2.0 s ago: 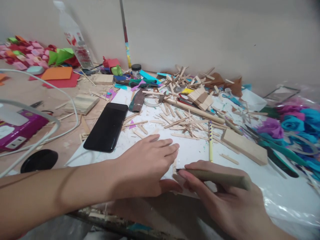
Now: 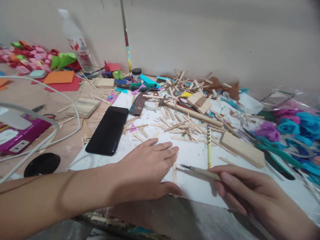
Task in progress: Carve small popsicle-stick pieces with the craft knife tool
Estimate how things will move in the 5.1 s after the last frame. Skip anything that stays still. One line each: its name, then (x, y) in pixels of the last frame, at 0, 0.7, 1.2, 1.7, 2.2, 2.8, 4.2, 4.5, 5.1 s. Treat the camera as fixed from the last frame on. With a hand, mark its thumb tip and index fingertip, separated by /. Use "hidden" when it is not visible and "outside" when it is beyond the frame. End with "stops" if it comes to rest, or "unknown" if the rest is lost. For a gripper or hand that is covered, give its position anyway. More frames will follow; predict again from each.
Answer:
olive-handled craft knife: (207, 174) (208, 171) (208, 169) (208, 170) (208, 170) (208, 170) (223, 165) (235, 176) (221, 177)
carved popsicle stick: (175, 175) (175, 175) (175, 175) (175, 175) (175, 175) (175, 175) (175, 175) (175, 175) (172, 164)
left hand: (183, 194)/(178, 156) (182, 193)/(177, 155) (183, 194)/(177, 156) (183, 193)/(177, 155) (183, 192)/(178, 155) (183, 194)/(179, 158) (181, 188)/(179, 150) (181, 190)/(175, 160) (177, 174)/(184, 152)
right hand: (216, 173)/(207, 178) (210, 166)/(206, 171) (209, 162)/(208, 169) (206, 164)/(206, 170) unknown

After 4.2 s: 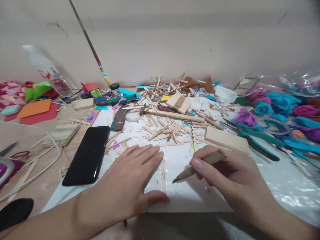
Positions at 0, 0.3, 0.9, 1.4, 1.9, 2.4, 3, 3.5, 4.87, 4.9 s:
olive-handled craft knife: (200, 166) (212, 176) (204, 179) (188, 186) (203, 179) (202, 174) (197, 181) (199, 183) (198, 164) (198, 166)
carved popsicle stick: (163, 179) (163, 179) (158, 174) (165, 174) (172, 185) (172, 191) (168, 201) (167, 205) hidden hidden
left hand: (170, 200)/(164, 157) (170, 202)/(162, 168) (164, 185)/(168, 159) (150, 163)/(152, 168) (169, 191)/(166, 195) (173, 194)/(172, 196) (176, 201)/(169, 207) (185, 208)/(167, 209) (148, 142)/(145, 146) (145, 138)/(143, 139)
right hand: (188, 159)/(196, 175) (193, 152)/(200, 177) (184, 183)/(200, 196) (182, 184)/(181, 190) (175, 179)/(191, 204) (176, 184)/(182, 208) (172, 190)/(180, 218) (175, 196)/(182, 228) (176, 169)/(182, 191) (175, 169)/(180, 189)

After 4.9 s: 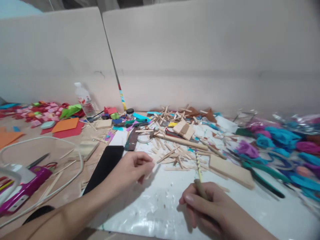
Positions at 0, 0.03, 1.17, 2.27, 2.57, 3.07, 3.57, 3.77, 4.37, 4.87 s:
olive-handled craft knife: (201, 189) (200, 191) (195, 149) (209, 202) (213, 197) (219, 191) (225, 185) stops
yellow pencil with purple dots: (198, 167) (198, 167) (198, 167) (198, 167) (198, 167) (199, 183) (271, 173) (261, 170) (232, 188) (240, 195)
star of crossed wooden sticks: hidden hidden hidden (160, 178) (160, 178) (160, 178) (146, 162) (148, 146) (150, 151) (150, 151)
left hand: (159, 165)/(155, 169) (157, 161)/(153, 162) (160, 184)/(159, 192) (166, 203)/(164, 207) (161, 213)/(162, 223) (150, 181)/(154, 176) (144, 148)/(145, 152) (144, 140)/(146, 139) (145, 199)/(144, 188) (162, 214)/(166, 221)
right hand: (182, 192)/(188, 218) (182, 192)/(186, 215) (188, 155)/(188, 148) (195, 203)/(194, 199) (211, 176)/(210, 177) (205, 173)/(202, 177) (225, 155)/(215, 151) (218, 151)/(213, 149) (197, 172)/(195, 179) (189, 179)/(195, 184)

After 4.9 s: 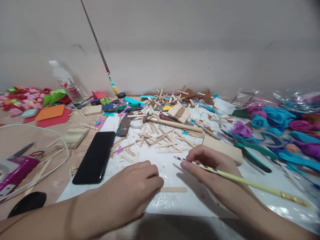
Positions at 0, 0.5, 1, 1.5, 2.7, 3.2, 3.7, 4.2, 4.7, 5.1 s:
plain popsicle stick: (171, 190) (166, 188) (165, 183) stops
yellow pencil with purple dots: hidden (184, 165) (159, 167) (155, 170) (148, 169) (152, 169) stops
left hand: (153, 192)/(157, 198) (154, 185)/(157, 198) (158, 185)/(155, 196) (154, 196)/(153, 203) (156, 199)/(155, 201) (155, 198)/(155, 199) stops
right hand: (181, 161)/(187, 165) (170, 170)/(186, 180) (171, 168)/(192, 187) (171, 169)/(191, 188) (171, 167)/(190, 186) (173, 168)/(193, 187) stops

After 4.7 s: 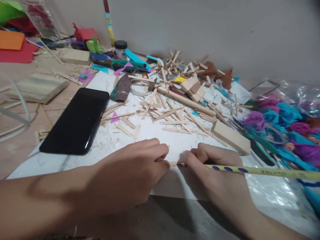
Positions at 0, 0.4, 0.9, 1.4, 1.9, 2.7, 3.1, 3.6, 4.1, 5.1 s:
left hand: (155, 176)/(157, 179) (155, 177)/(157, 179) (153, 177)/(157, 177) (153, 176)/(157, 178) (155, 177)/(154, 179) (154, 177)/(148, 184) (155, 177)/(151, 181) (155, 174)/(159, 178) (156, 173)/(152, 182) (156, 173)/(156, 181)

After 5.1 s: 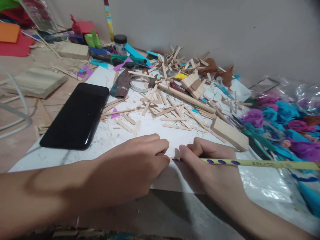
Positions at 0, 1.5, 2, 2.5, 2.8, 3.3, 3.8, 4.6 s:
olive-handled craft knife: hidden hidden (287, 164) (232, 161) (222, 166) (221, 163) (227, 161) (225, 163)
plain popsicle stick: (171, 159) (171, 159) (171, 159) (171, 159) (171, 159) (171, 159) (179, 161) (171, 161)
yellow pencil with purple dots: (242, 163) (182, 127) stops
right hand: (181, 145)/(204, 167) (220, 140)/(226, 148) (289, 119)/(246, 161) (197, 142)/(196, 147) (185, 149)/(204, 167) (187, 147)/(203, 168) (190, 142)/(204, 164) (185, 145)/(187, 154)

